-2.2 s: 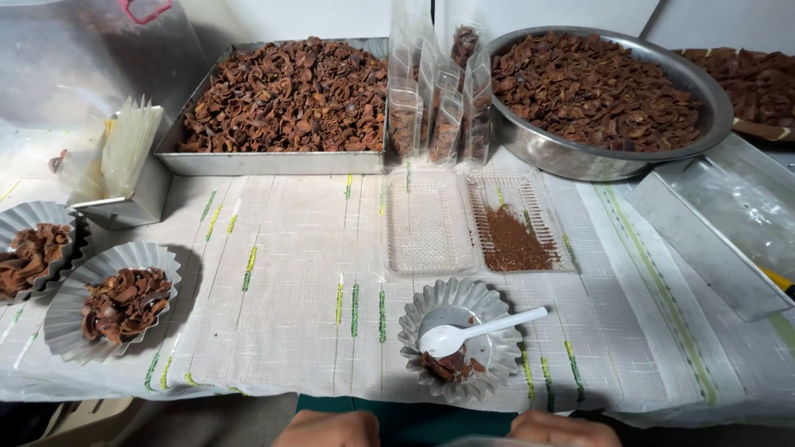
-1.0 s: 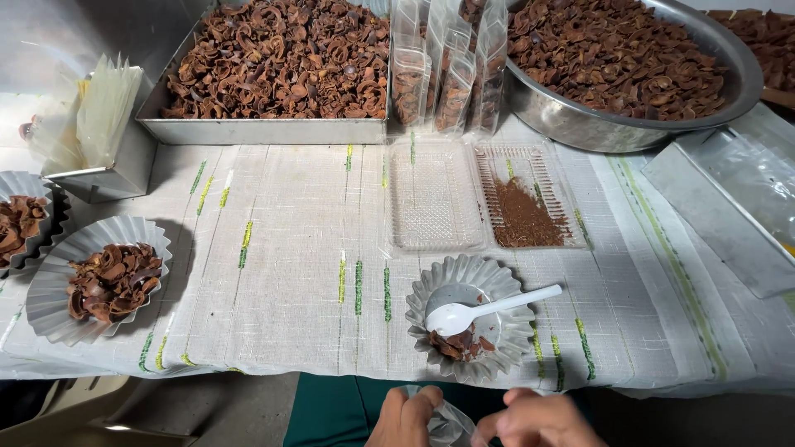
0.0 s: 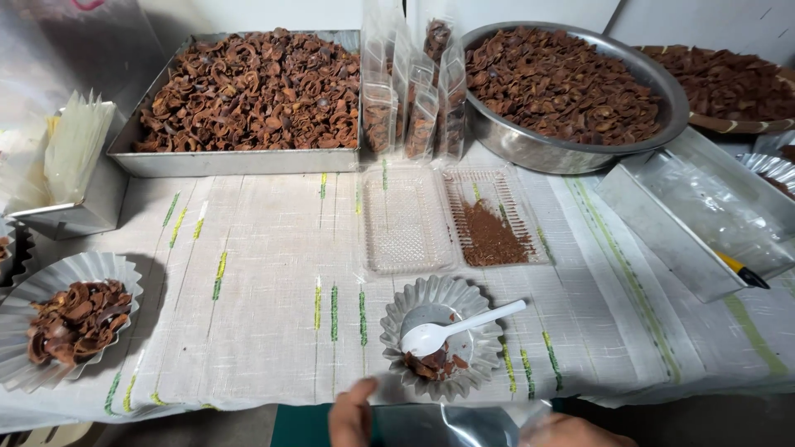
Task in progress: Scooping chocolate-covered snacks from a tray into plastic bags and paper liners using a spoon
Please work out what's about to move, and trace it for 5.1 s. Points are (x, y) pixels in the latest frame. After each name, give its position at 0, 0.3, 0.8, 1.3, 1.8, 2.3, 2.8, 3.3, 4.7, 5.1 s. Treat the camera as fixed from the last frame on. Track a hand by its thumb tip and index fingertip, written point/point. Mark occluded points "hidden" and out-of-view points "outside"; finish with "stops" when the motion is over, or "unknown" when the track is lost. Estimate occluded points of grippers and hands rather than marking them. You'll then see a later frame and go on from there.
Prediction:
white plastic spoon: (460, 325) (460, 325) (460, 325) (460, 325) (460, 325) (460, 325) (460, 325) (460, 325) (472, 297) (468, 316)
clear plastic bag: (466, 425) (465, 413) (445, 321) (430, 304) (387, 349) (397, 353) (381, 336) (366, 325) (373, 337) (376, 338)
left hand: (375, 381)/(375, 406) (410, 424)/outside (389, 316)/(386, 335) (353, 323)/(365, 325) (373, 439)/(403, 283) outside/(414, 308) (398, 377)/(390, 331) (386, 380)/(381, 284) (385, 370)/(364, 314) (387, 375)/(365, 309)
right hand: outside/(522, 435) (520, 422)/(519, 408) (482, 335)/(482, 310) (486, 344)/(480, 277) (441, 371)/(387, 383) (423, 410)/(387, 414) (409, 375)/(386, 340) (408, 387)/(353, 355) (524, 315)/(487, 288) (534, 363)/(488, 316)

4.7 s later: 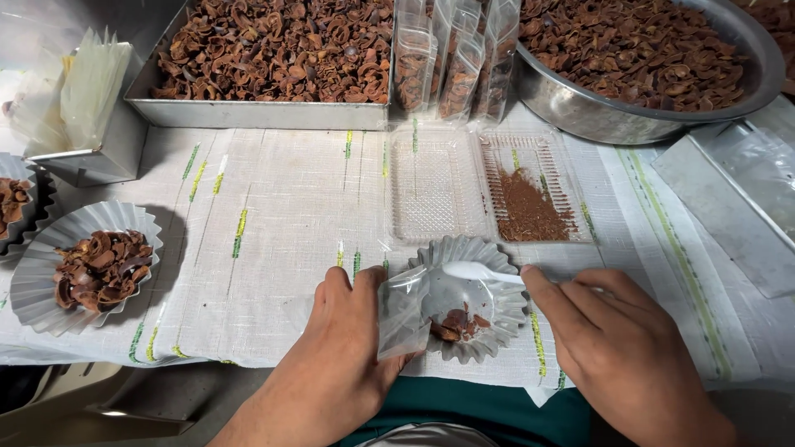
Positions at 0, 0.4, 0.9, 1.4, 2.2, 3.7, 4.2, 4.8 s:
white plastic spoon: (509, 278) (500, 297) (507, 289) (495, 335) (527, 289) hidden (492, 332) (499, 300)
left hand: (408, 349)/(389, 289) (410, 354)/(389, 283) (414, 365)/(392, 285) (431, 357)/(390, 282) (420, 351)/(383, 271) (428, 361)/(393, 286) (426, 360)/(393, 285) (422, 356)/(387, 282)
right hand: (568, 303)/(529, 270) (573, 354)/(525, 300) (575, 338)/(521, 284) (538, 367)/(498, 323) (565, 302)/(536, 283) (572, 312)/(548, 335) (524, 350)/(508, 346) (529, 328)/(506, 297)

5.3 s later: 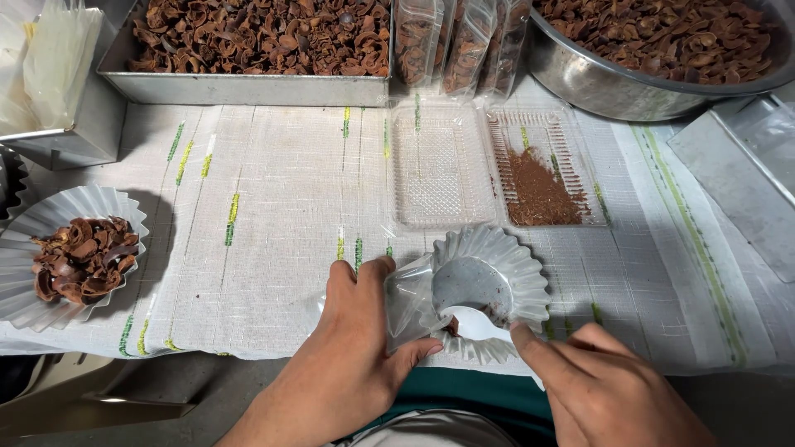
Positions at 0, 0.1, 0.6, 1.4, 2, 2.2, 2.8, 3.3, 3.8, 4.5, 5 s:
white plastic spoon: (503, 335) (503, 331) (509, 325) (498, 292) (439, 309) (505, 269) (521, 320) (525, 327) (524, 313) (513, 307) (522, 305)
clear plastic bag: (407, 302) (407, 301) (402, 304) (389, 308) (392, 305) (392, 305) (402, 303) (402, 305) (410, 313) (420, 321) (419, 322)
left hand: (434, 346)/(393, 271) (434, 345)/(393, 276) (431, 347)/(390, 273) (419, 348)/(370, 268) (423, 346)/(375, 268) (420, 342)/(373, 268) (430, 342)/(382, 267) (429, 346)/(380, 267) (430, 354)/(389, 276) (439, 359)/(398, 284) (439, 362)/(401, 286)
right hand: (555, 370)/(516, 323) (547, 356)/(511, 317) (534, 338)/(516, 317) (529, 311)/(508, 281) (481, 322)/(488, 337) (551, 288)/(532, 259) (571, 342)/(532, 324) (572, 349)/(539, 319) (579, 323)/(540, 307) (558, 301)/(531, 302) (554, 295)/(533, 296)

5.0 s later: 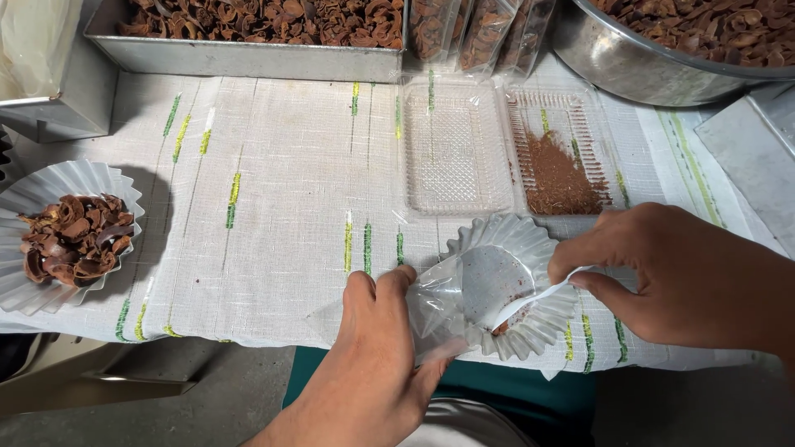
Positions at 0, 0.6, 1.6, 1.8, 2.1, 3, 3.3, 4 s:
white plastic spoon: (539, 296) (545, 291) (553, 295) (555, 296) (563, 302) (575, 287) (589, 283) (568, 309)
clear plastic bag: (432, 312) (443, 323) (468, 351) (472, 339) (470, 335) (456, 325) (468, 342) (466, 332)
left hand: (453, 354)/(414, 273) (460, 361)/(422, 290) (488, 376)/(445, 317) (491, 368)/(446, 299) (493, 370)/(445, 300) (478, 355)/(435, 298) (483, 379)/(440, 301) (492, 366)/(443, 300)
right hand: (575, 286)/(551, 286) (575, 283)/(548, 283) (581, 294)/(546, 283) (583, 294)/(552, 289) (590, 296)/(559, 291) (595, 290)/(572, 289) (612, 285)/(593, 275) (589, 318)/(563, 300)

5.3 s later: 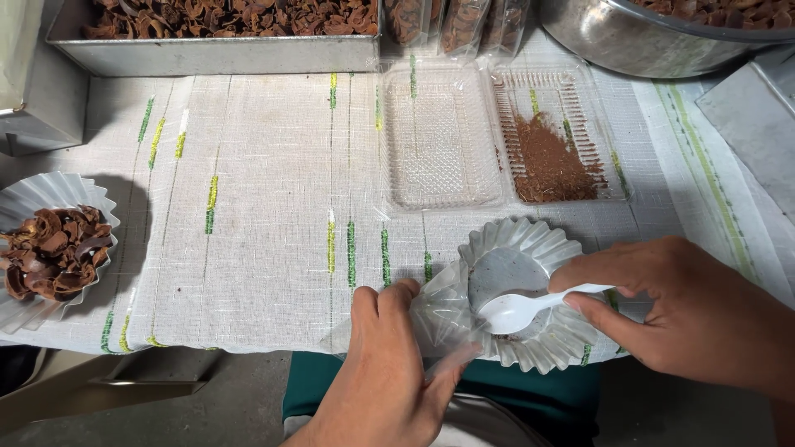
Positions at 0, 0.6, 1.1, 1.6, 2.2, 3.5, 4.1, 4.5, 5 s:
white plastic spoon: (549, 300) (556, 298) (586, 274) (518, 254) (695, 300) (379, 349) (475, 394) (596, 388) (596, 392)
clear plastic bag: (437, 320) (431, 311) (427, 310) (426, 313) (333, 292) (245, 338) (434, 337) (565, 334) (570, 343)
fluted metal tin full of snacks: (43, 250) (43, 250) (43, 250) (43, 250) (43, 250) (43, 250) (43, 250) (28, 246) (42, 282)
left hand: (472, 356)/(420, 289) (469, 354)/(405, 274) (464, 355)/(399, 272) (464, 353)/(400, 274) (374, 319)/(316, 273) (290, 351)/(224, 320) (264, 358)/(179, 257) (79, 301)/(75, 282) (81, 329)/(76, 326)
right hand: (571, 308)/(547, 296) (567, 303)/(549, 296) (618, 270)/(592, 267) (548, 254)/(527, 249) (643, 325)/(635, 293) (308, 402)/(303, 325) (405, 373)/(409, 336) (528, 359)/(526, 336) (537, 364)/(532, 338)

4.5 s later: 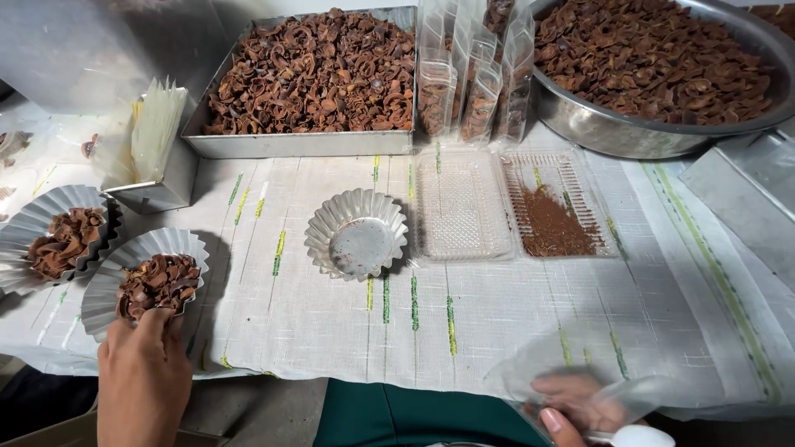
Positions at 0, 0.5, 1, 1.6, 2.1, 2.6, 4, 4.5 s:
white plastic spoon: (611, 440) (612, 444) outside outside outside hidden outside (495, 321)
clear plastic bag: (578, 385) (584, 394) (671, 386) (723, 396) (722, 391) (655, 438) (409, 378) (404, 335)
fluted metal tin full of snacks: (145, 284) (155, 311) (468, 377) (533, 334) (532, 337) stops
left hand: (176, 329)/(174, 314) (178, 349)/(174, 347) outside/(458, 436) (503, 397)/(515, 382) (497, 407)/(509, 382) outside/(499, 405) (374, 397)/(370, 404) (399, 317)/(363, 334)
right hand: (545, 409)/(542, 386) (554, 415)/(548, 389) (629, 416)/(612, 407) (666, 412)/(659, 391) (670, 413)/(664, 394) outside outside/(441, 393) (462, 329)/(421, 324)

